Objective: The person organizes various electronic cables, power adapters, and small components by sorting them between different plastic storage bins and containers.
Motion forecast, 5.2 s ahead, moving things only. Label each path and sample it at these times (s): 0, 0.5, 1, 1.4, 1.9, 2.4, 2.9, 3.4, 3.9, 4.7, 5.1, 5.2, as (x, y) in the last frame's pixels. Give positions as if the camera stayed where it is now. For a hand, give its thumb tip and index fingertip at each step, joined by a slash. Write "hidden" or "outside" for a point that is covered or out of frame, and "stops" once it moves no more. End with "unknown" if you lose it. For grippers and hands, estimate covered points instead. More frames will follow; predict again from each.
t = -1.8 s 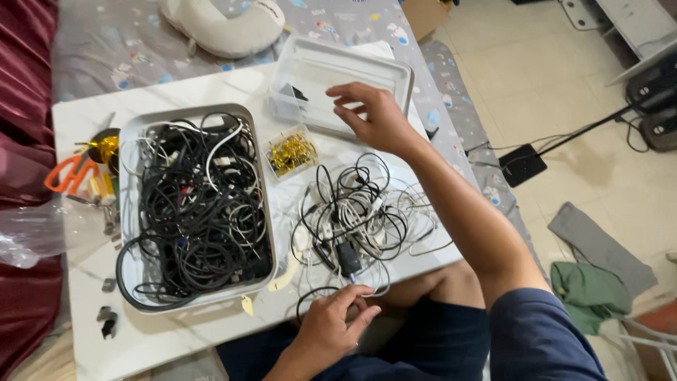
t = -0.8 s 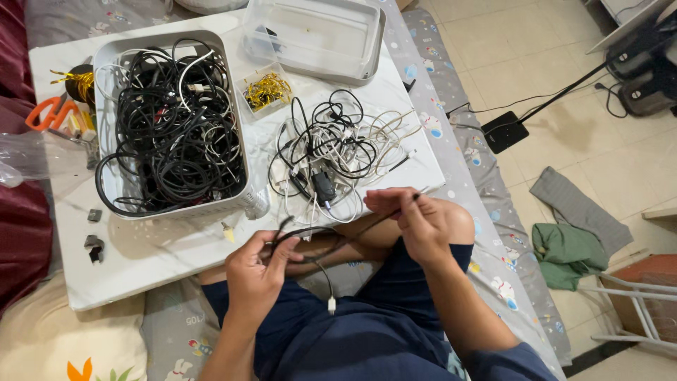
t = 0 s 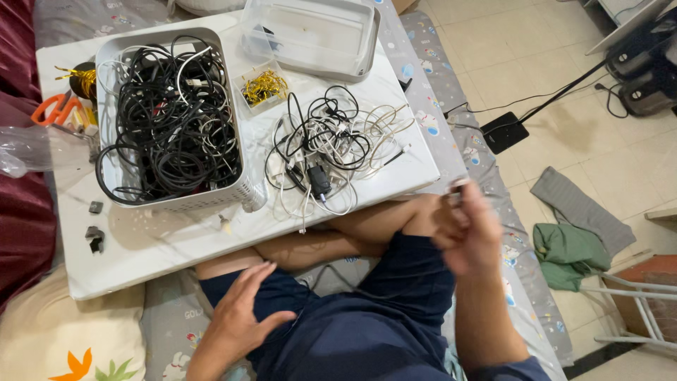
black USB cable with silver plugs: (407, 224) (325, 282) (331, 218) (360, 168) (304, 220) (304, 188) (330, 186) (339, 210) (329, 195) (281, 222) (319, 239) (322, 238)
left hand: (292, 318)/(272, 267) (320, 291)/(309, 289) (295, 201)/(290, 202) (316, 253)/(312, 240) (299, 227)/(290, 217) (294, 186)/(290, 167) (322, 179)/(333, 172) (324, 233)/(323, 211) (313, 251)/(311, 224) (276, 231)/(262, 217) (292, 234)/(298, 208) (301, 229)/(305, 205)
right hand: (474, 191)/(458, 197) (373, 209)/(381, 179) (377, 232)/(368, 258) (425, 180)/(401, 190) (321, 221)/(305, 242) (342, 174)/(347, 210) (365, 183)/(350, 205) (377, 205)/(347, 221) (345, 196)/(316, 186) (303, 216)/(301, 244) (335, 209)/(327, 236) (340, 208)/(335, 236)

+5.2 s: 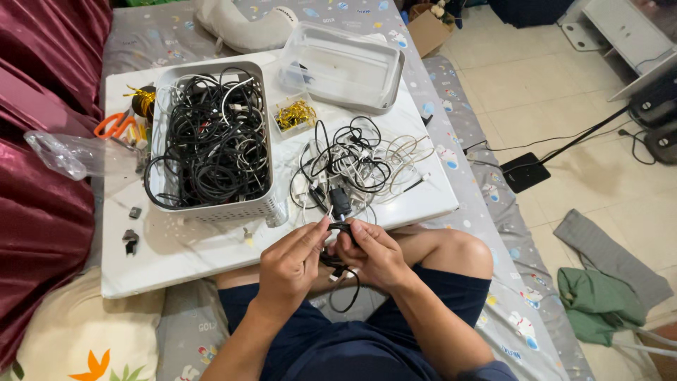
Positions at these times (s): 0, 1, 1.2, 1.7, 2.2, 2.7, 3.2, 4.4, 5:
black USB cable with silver plugs: (340, 248) (321, 224) (326, 219) (317, 239) (316, 245) (315, 244) (311, 238) (302, 251) (294, 247)
left hand: (321, 238)/(326, 216) (313, 253)/(316, 234) (327, 262)/(327, 269) (327, 273)/(315, 266) (296, 251)/(309, 219) (308, 251)/(305, 224) (302, 261)/(296, 255) (331, 283)/(324, 264) (315, 236)/(309, 226)
right hand: (358, 222)/(351, 248) (346, 208)/(342, 227) (348, 207)/(342, 225) (328, 237)/(328, 256) (332, 237)/(331, 259) (341, 223)/(342, 246) (335, 218)/(333, 240) (318, 239)/(320, 262) (314, 246)/(293, 232)

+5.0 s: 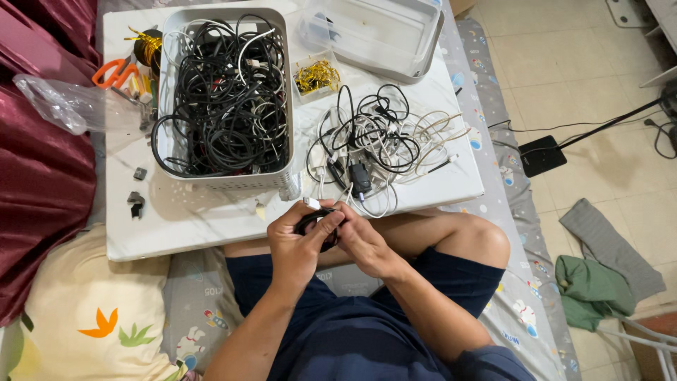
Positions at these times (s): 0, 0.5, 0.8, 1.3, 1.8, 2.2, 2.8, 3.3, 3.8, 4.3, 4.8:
black USB cable with silver plugs: (316, 225) (315, 225) (315, 227) (316, 227) (323, 228) (354, 191) (436, 53) (415, 61) (406, 69) stops
left hand: (339, 216)/(333, 204) (314, 216)/(318, 205) (315, 216)/(323, 206) (303, 207)/(323, 207) (308, 205)/(325, 207) (326, 180)/(331, 165) (328, 53)/(335, 55) (319, 72)/(326, 66) (317, 58)/(328, 50) (319, 72)/(332, 66) (322, 73)/(327, 70)
right hand: (339, 228)/(315, 209) (327, 231)/(315, 225) (332, 230)/(316, 225) (332, 212)/(334, 238) (337, 215)/(340, 239) (376, 181)/(382, 202) (466, 44)/(456, 77) (437, 52)/(429, 80) (428, 60)/(420, 85) (426, 62)/(418, 87) (425, 65)/(419, 90)

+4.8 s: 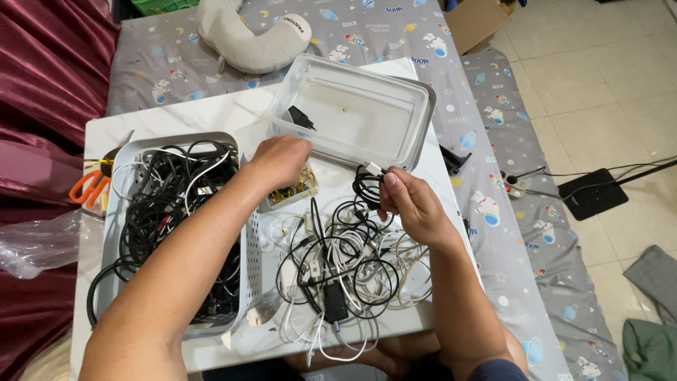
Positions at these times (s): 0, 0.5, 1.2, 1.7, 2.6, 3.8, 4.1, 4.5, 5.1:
black USB cable with silver plugs: (369, 185) (371, 184) (363, 200) (338, 234) (328, 246) (327, 246) (322, 254) (306, 298) (310, 306)
gold twist tie: hidden (288, 152) (343, 218) (336, 238) (331, 240) (329, 249) (326, 253) (322, 268) (316, 292)
left hand: (292, 166)/(299, 161) (275, 151)/(283, 144) (340, 230)/(342, 220) (340, 246)/(336, 239) (328, 244)/(304, 247) (326, 257)/(310, 243) (325, 294)/(321, 276) (294, 308)/(287, 300) (316, 269)/(317, 266)
right hand: (391, 176)/(390, 201) (393, 175)/(390, 200) (385, 196)/(376, 196) (344, 256)/(341, 235) (332, 265)/(330, 227) (336, 258)/(337, 242) (336, 253)/(337, 241) (320, 284)/(324, 282) (321, 300)/(323, 298)

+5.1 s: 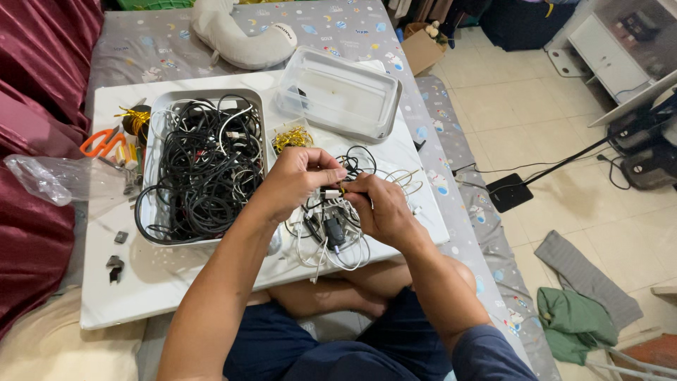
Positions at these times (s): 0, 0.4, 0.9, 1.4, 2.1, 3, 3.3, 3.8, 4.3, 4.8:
black USB cable with silver plugs: (341, 196) (339, 200) (344, 202) (345, 202) (359, 218) (364, 215) (364, 220) (360, 218) (374, 230) (371, 225)
gold twist tie: (343, 189) (343, 193) (346, 196) (347, 199) (353, 214) (350, 214) (349, 214) (350, 211) (351, 215) (352, 220)
left hand: (343, 175)/(341, 175) (343, 184)/(345, 186) (334, 211)/(323, 208) (344, 217)/(340, 211) (347, 218)/(348, 208) (340, 213)/(349, 207) (340, 208)/(344, 200) (344, 210)/(342, 195) (346, 230)/(369, 211) (351, 228)/(348, 215)
right hand: (347, 194)/(351, 187) (347, 195)/(351, 191) (354, 194)/(353, 191) (355, 197)/(356, 196) (359, 221)/(355, 209) (355, 218)/(355, 207) (355, 221)/(353, 212) (356, 216)/(356, 206) (364, 235)/(358, 227) (360, 226)/(359, 215)

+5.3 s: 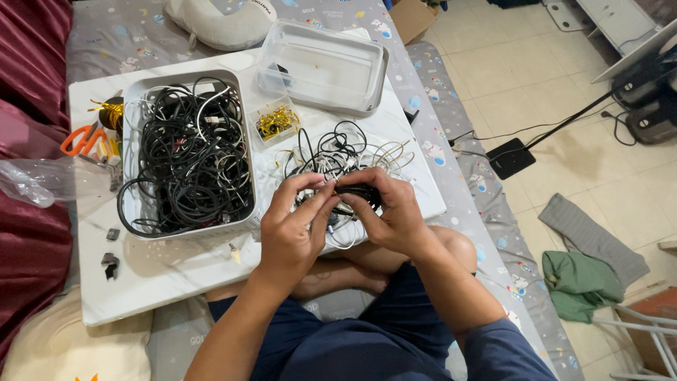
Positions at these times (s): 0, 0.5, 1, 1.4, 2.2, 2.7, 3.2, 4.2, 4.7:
black USB cable with silver plugs: (349, 196) (355, 199) (338, 205) (332, 236) (343, 118) (345, 106) (345, 113) (353, 109) (365, 136)
gold twist tie: (334, 187) (328, 202) (322, 214) (339, 225) (332, 122) (335, 107) (334, 115) (340, 108) (348, 129)
gold twist tie: hidden hidden hidden hidden hidden hidden hidden (312, 114) (351, 161)
left hand: (336, 200)/(333, 181) (336, 198)/(338, 175) (330, 212)/(321, 185) (332, 230)/(335, 216) (295, 118)/(284, 91) (279, 117)/(283, 119) (267, 110)/(268, 113) (304, 124)/(299, 123) (328, 169)/(329, 173)
right hand: (346, 197)/(344, 183) (345, 199)/(343, 187) (350, 202)/(341, 182) (349, 229)/(334, 215) (372, 111)/(364, 138) (361, 100)/(360, 121) (361, 108)/(358, 128) (369, 107)/(363, 125) (378, 145)/(378, 151)

